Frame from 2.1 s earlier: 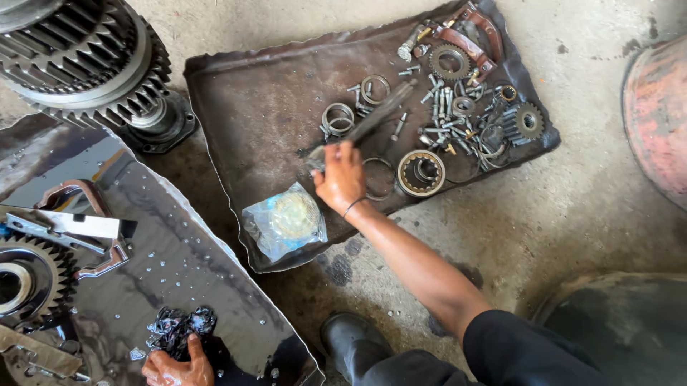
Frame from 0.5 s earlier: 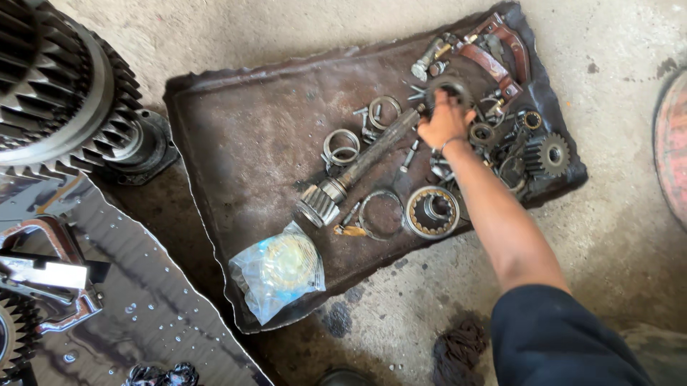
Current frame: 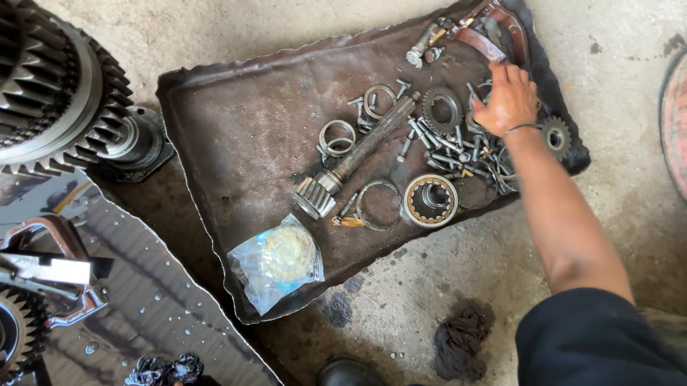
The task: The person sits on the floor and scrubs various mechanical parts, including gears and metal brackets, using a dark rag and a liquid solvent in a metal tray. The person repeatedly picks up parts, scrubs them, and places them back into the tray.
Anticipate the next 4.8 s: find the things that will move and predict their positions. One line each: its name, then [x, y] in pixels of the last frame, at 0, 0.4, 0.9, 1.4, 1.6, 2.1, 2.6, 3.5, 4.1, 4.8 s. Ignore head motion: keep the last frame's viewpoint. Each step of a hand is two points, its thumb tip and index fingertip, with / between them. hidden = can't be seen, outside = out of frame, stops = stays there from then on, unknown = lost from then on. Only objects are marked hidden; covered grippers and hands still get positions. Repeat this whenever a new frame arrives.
curved reddish-brown shift fork: [482, 45] [484, 60] [463, 141] [463, 158] [466, 160] [467, 154] [462, 151] [478, 165] [477, 147] [372, 167]
dark wet rag: hidden hidden [169, 365] [166, 370] [170, 369] [168, 368] [169, 365] [180, 374] [184, 370] outside
small brass fork pad: hidden [463, 36] [439, 115] [427, 149] [427, 149] [427, 149] [427, 149] [434, 132] [433, 166] [433, 166]
small brass fork pad: hidden hidden hidden hidden hidden [428, 194] [447, 177] [418, 175] stops
right hand: [477, 102]/[490, 65] [488, 110]/[489, 102] [436, 189]/[444, 172] [434, 205]/[432, 203] [431, 206]/[431, 201] [430, 192]/[426, 192] [457, 166]/[446, 170] [420, 127]/[445, 127] [477, 158]/[499, 163] [377, 204]/[372, 177]

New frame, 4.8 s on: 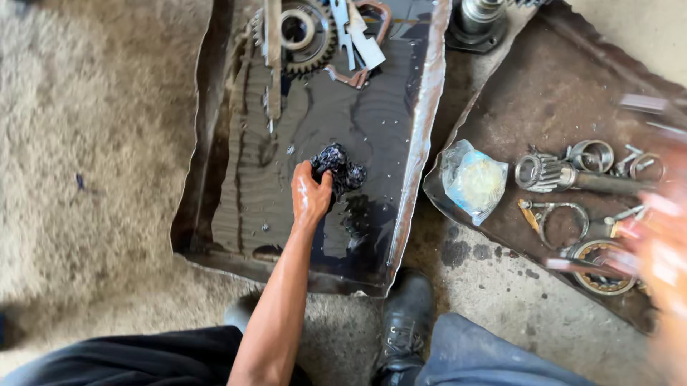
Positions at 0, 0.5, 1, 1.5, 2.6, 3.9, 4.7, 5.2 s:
curved reddish-brown shift fork: [660, 188] [352, 128] [317, 139] [323, 139] [317, 148] [315, 171] [315, 154] [337, 161]
dark wet rag: [337, 168] [296, 189] [290, 176] [347, 122] [308, 180] [294, 155] [349, 150] [332, 184]
left hand: [328, 171]/[315, 171] [282, 195]/[278, 194] [278, 185]/[277, 184] [279, 179]/[275, 172] [319, 212]/[309, 196] [321, 212]/[306, 202] [322, 210]/[308, 194] [324, 234]/[318, 216]
right hand: [644, 211]/[660, 192] [352, 134]/[365, 135] [316, 161]/[322, 140] [346, 116]/[349, 112] [317, 199]/[310, 189] [305, 145]/[309, 149] [349, 160]/[338, 148] [341, 178]/[331, 167]

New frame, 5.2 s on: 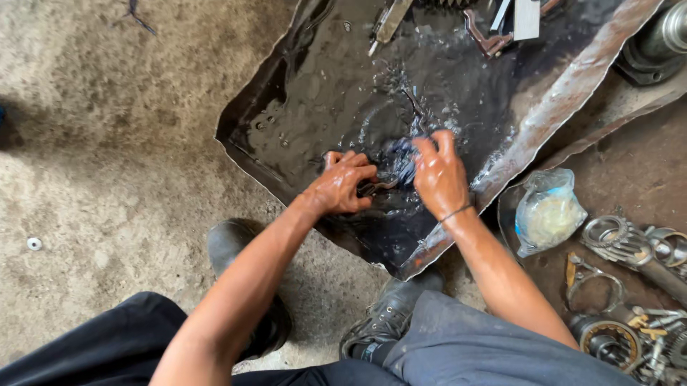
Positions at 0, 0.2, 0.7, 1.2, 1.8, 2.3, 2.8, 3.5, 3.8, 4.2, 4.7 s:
curved reddish-brown shift fork: [415, 134] [410, 160] [410, 166] [414, 161] [404, 162] [410, 123] [431, 113] [432, 130] stops
dark wet rag: [406, 159] [398, 123] [421, 131] [410, 96] [396, 112] [399, 172] [439, 145] [370, 188] [425, 171] [398, 182] [409, 172]
left hand: [370, 204]/[370, 183] [378, 201]/[369, 181] [378, 195]/[370, 181] [377, 195]/[370, 182] [377, 195]/[368, 183] [396, 182]/[386, 174] [367, 152]/[375, 125] [392, 93]/[387, 97] [387, 93]/[389, 95] stops
right hand: [418, 157]/[415, 141] [414, 109]/[414, 97] [432, 138]/[435, 130] [416, 113]/[420, 104] [400, 110]/[407, 102] [406, 162]/[416, 156] [457, 153]/[455, 135] [369, 202]/[371, 202] [446, 166]/[441, 159] [416, 188]/[415, 174] [424, 177]/[427, 168]

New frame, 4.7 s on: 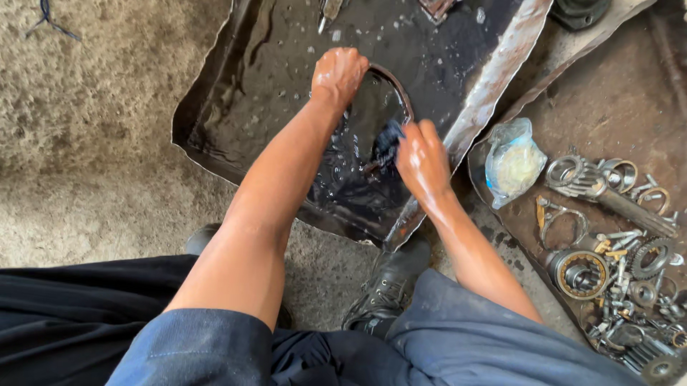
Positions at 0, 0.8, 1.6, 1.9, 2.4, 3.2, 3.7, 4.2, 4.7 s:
curved reddish-brown shift fork: [403, 94] [400, 93] [402, 92] [399, 90] [410, 93] [419, 89] [424, 51] [330, 62] [366, 87]
dark wet rag: [389, 144] [394, 148] [397, 149] [389, 143] [398, 154] [382, 209] [377, 199] [411, 172] [396, 128]
left hand: [350, 71]/[352, 73] [349, 70]/[352, 72] [349, 71]/[350, 73] [352, 69]/[353, 72] [355, 64]/[355, 67] [440, 127]/[405, 121] [437, 85]/[425, 83] [326, 89]/[337, 85] [350, 103]/[363, 106]
right hand: [404, 145]/[406, 136] [412, 149]/[416, 146] [413, 145]/[417, 141] [402, 124]/[407, 122] [409, 158]/[413, 154] [385, 211]/[390, 202] [390, 207]/[390, 197] [430, 163]/[429, 158] [405, 110]/[408, 108]

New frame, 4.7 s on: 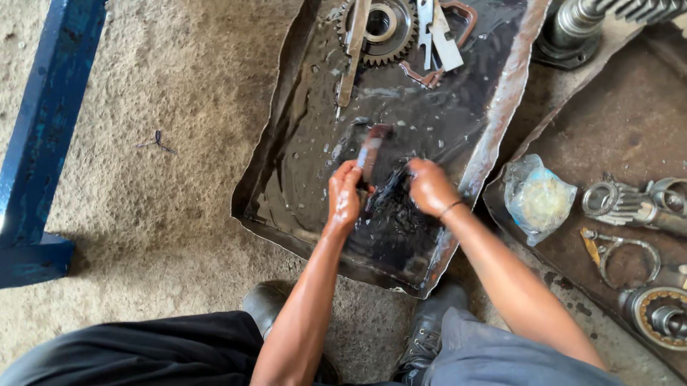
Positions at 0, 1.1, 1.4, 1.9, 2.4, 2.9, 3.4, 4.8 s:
curved reddish-brown shift fork: [368, 155] [371, 153] [384, 158] [378, 157] [377, 159] [379, 153] [393, 159] [394, 166]
dark wet rag: [401, 184] [371, 130] [398, 120] [380, 131] [374, 111] [382, 126] [388, 111] [398, 129]
left hand: [356, 169]/[368, 170] [354, 154]/[383, 174] [363, 158]/[391, 166] [363, 161]/[390, 161] [356, 155]/[385, 152] [364, 157]/[386, 159] [376, 156]/[397, 168] [373, 166]/[397, 166]
right hand: [407, 170]/[410, 168] [365, 131]/[374, 120] [396, 101]/[402, 102] [386, 129]/[399, 114] [383, 100]/[387, 99] [390, 116]/[392, 110] [398, 110]/[400, 104] [410, 113]/[415, 124]

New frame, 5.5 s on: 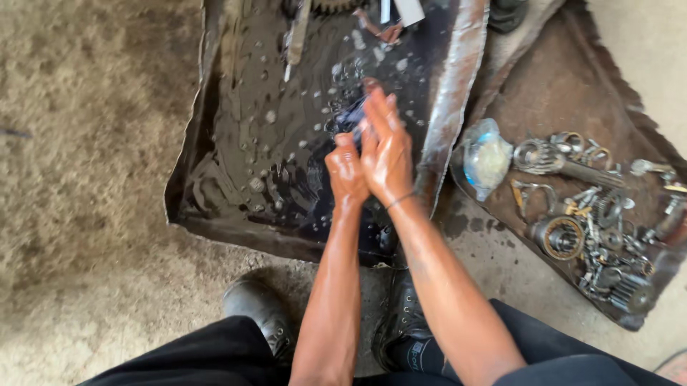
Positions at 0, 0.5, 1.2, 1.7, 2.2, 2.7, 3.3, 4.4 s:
curved reddish-brown shift fork: [367, 113] [374, 107] [358, 112] [347, 107] [308, 88] [313, 132] [308, 128] [315, 123]
dark wet rag: [354, 116] [359, 69] [377, 115] [377, 105] [352, 116] [369, 97] [361, 118] [403, 118]
left hand: [348, 133]/[364, 144] [351, 128]/[373, 118] [348, 129]/[359, 137] [312, 123]/[350, 108] [300, 116]/[336, 90] [331, 115]/[339, 113] [325, 116]/[333, 113] [315, 111]/[335, 112]
right hand: [367, 125]/[368, 107] [367, 48]/[371, 51] [380, 114]/[378, 87] [376, 97]/[372, 106] [356, 121]/[363, 97] [370, 95]/[377, 98] [366, 121]/[370, 111] [393, 117]/[395, 106]

